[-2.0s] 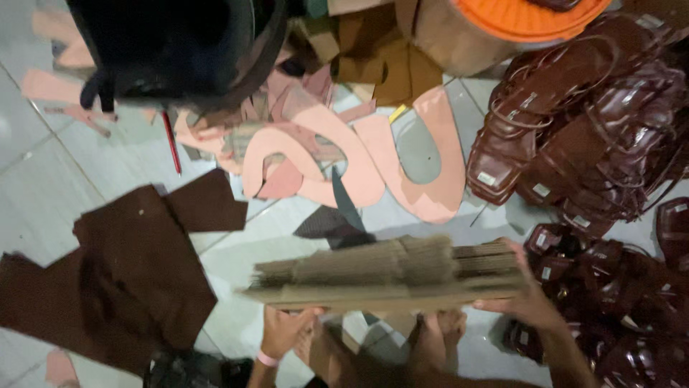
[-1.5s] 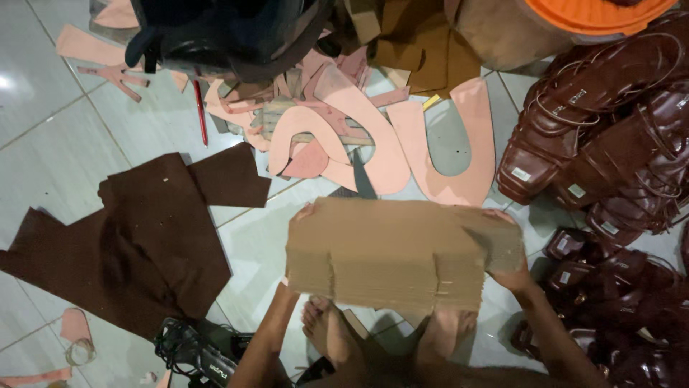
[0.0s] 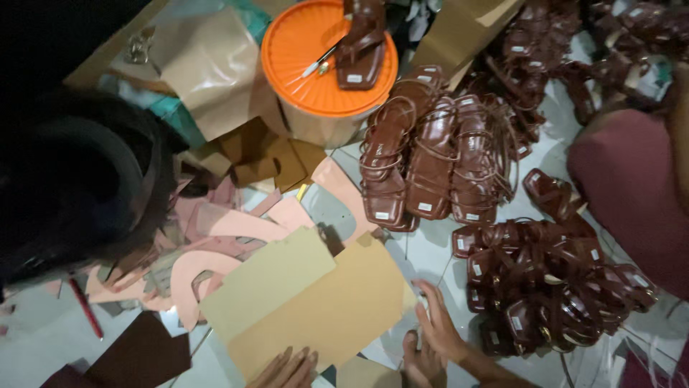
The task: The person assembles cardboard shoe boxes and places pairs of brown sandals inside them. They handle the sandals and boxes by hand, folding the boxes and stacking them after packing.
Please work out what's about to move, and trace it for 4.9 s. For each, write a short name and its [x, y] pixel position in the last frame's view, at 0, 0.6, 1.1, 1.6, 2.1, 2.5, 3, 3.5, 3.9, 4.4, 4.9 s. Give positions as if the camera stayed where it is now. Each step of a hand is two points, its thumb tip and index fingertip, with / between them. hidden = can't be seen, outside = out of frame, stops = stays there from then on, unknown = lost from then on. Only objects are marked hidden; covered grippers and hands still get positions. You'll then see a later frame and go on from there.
cardboard shoe box: [314, 304] [330, 294] [380, 365] [387, 386] outside [361, 384] [316, 342] [316, 325] [324, 341] [321, 330] [299, 353]
left hand: [308, 373]/[307, 356] outside/[264, 384] outside outside outside outside [277, 387]/outside [270, 371]/[272, 347] [274, 375]/[227, 361] [279, 365]/[257, 350] outside/[199, 355]
right hand: [418, 304]/[417, 281] [411, 351]/[414, 330] [409, 379]/[409, 358] outside outside outside [333, 352]/[347, 330] [320, 322]/[329, 310] [359, 311]/[358, 298] [349, 312]/[360, 301] [363, 348]/[381, 319]

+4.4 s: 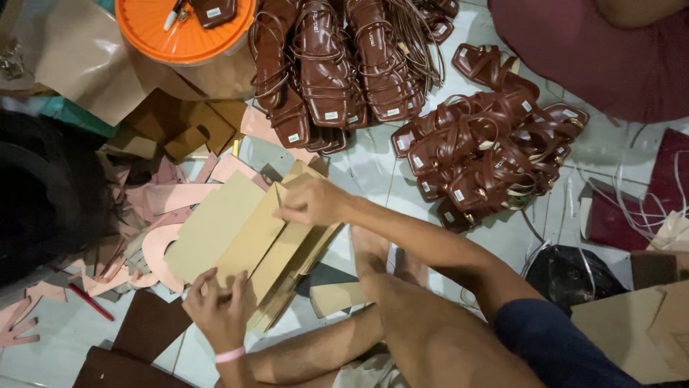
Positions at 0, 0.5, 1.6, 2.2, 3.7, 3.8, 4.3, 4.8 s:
cardboard shoe box: [264, 242] [245, 262] [253, 244] stops
brown strappy sandal: hidden hidden hidden [442, 144] [143, 387] outside outside [183, 377]
brown strappy sandal: hidden hidden hidden [436, 117] [304, 249] [302, 245] [360, 246] [276, 356]
left hand: [244, 280]/[220, 275] [142, 335]/[182, 296] [212, 342]/[207, 337] [219, 343]/[212, 340] outside outside outside outside/[132, 355]
right hand: [279, 220]/[289, 210] [284, 236]/[295, 211] [474, 123]/[463, 117] [458, 133]/[430, 124] [342, 211]/[327, 202] [344, 201]/[328, 192] [374, 214]/[367, 210] [323, 300]/[281, 283]

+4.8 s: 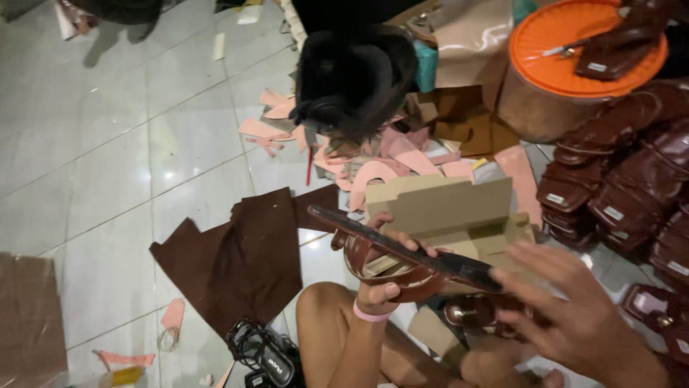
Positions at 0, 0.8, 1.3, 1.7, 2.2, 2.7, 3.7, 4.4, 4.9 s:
brown strappy sandal: [404, 257] [424, 264] [461, 272] [471, 277] [518, 292] [525, 297] [521, 305] [516, 296] [516, 296]
left hand: [396, 286]/[389, 214] [414, 298]/[415, 222] [475, 320]/[461, 237] [485, 327]/[480, 258] [508, 353]/[502, 264] [492, 325]/[494, 278] [539, 370]/[494, 262] [537, 362]/[488, 260] [533, 364]/[488, 261]
right hand: [511, 323]/[508, 278] [474, 337]/[465, 289] [493, 349]/[486, 282] [512, 334]/[499, 259] [547, 251]/[540, 213] [570, 270]/[530, 229] [564, 281]/[527, 226] [559, 285]/[521, 237] [553, 295]/[513, 250]

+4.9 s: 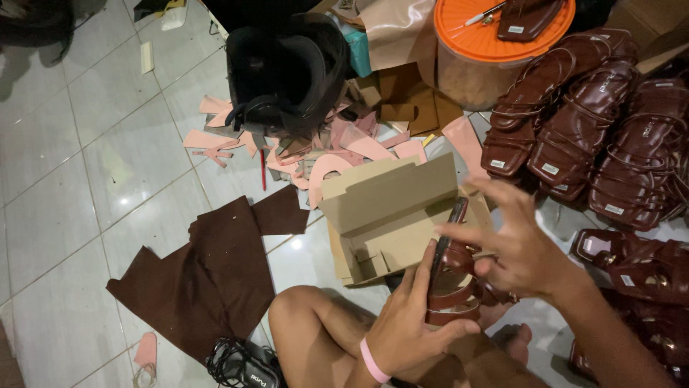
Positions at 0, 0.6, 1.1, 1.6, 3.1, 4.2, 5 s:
brown strappy sandal: [452, 269] [442, 266] [446, 237] [464, 262] [408, 267] [432, 245] [430, 236]
left hand: [477, 330]/[427, 239] [457, 328]/[417, 253] [430, 289]/[421, 243] [446, 318]/[423, 247] [351, 243]/[328, 216] [380, 248]/[352, 214] [363, 254]/[361, 231]
right hand: [479, 263]/[443, 225] [473, 249]/[455, 209] unknown

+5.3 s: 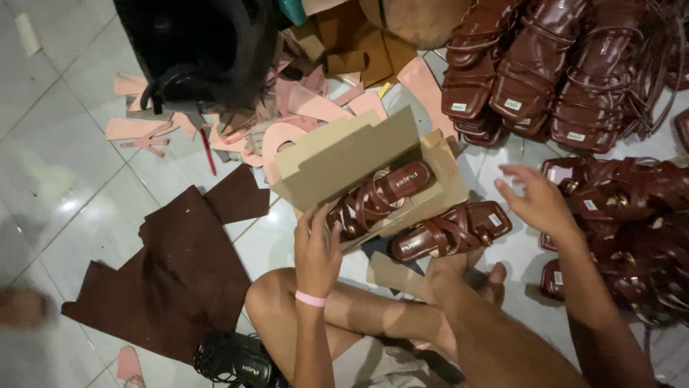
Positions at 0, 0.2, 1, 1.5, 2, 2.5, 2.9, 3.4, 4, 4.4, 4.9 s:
brown strappy sandal: [450, 231] [449, 229] [515, 144] [458, 131] [467, 148] [462, 162] [454, 159] [459, 148] [444, 144] [434, 151] [443, 154]
left hand: [336, 227]/[326, 205] [348, 239]/[343, 226] [441, 221]/[453, 208] [431, 212]/[440, 197] [423, 213]/[429, 194] [399, 200]/[435, 214] [381, 187]/[424, 202] [373, 187]/[411, 184] [432, 232]/[428, 191] [444, 246]/[408, 186] [433, 247]/[407, 182]
right hand: [498, 186]/[501, 171] [490, 222]/[487, 212] [593, 182]/[599, 150] [552, 188]/[553, 156] [472, 239]/[458, 212] [541, 196]/[550, 152] [550, 183]/[553, 143] [551, 180]/[574, 160] [529, 190]/[554, 148] [563, 190]/[538, 155] [498, 198]/[532, 162]

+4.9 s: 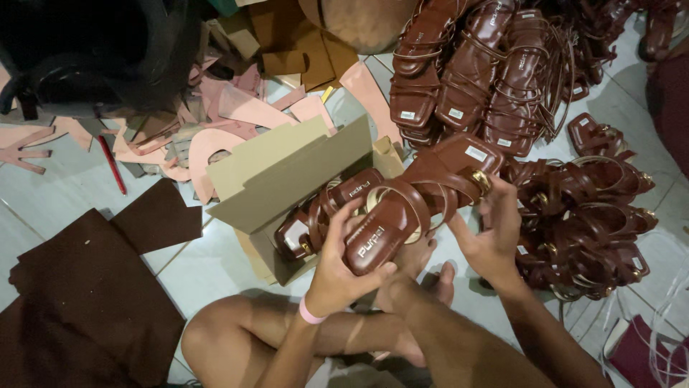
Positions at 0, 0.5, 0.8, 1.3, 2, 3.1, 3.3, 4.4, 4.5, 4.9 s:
cardboard shoe box: [308, 198] [308, 198] [308, 198] [308, 198] [308, 198] [323, 195] [331, 198] [340, 196] [338, 194] [336, 185]
brown strappy sandal: [424, 203] [415, 200] [397, 223] [330, 212] [331, 216] [335, 211] [340, 211] [344, 211] [341, 208] [345, 203]
left hand: [392, 270]/[361, 199] [377, 256]/[369, 213] [340, 266]/[352, 227] [287, 269]/[288, 233] [290, 270]/[282, 248] [280, 270]/[272, 239] [276, 256]/[274, 227] [285, 240]/[294, 218] [292, 238]/[293, 218] [304, 235]/[287, 212]
right hand: [450, 212]/[481, 176] [475, 205]/[478, 178] [466, 175]/[459, 161] [375, 210]/[365, 182] [363, 218]/[354, 195] [411, 206]/[389, 186] [413, 214]/[392, 188] [407, 220]/[394, 193] [400, 227]/[394, 192] [389, 215]/[388, 193]

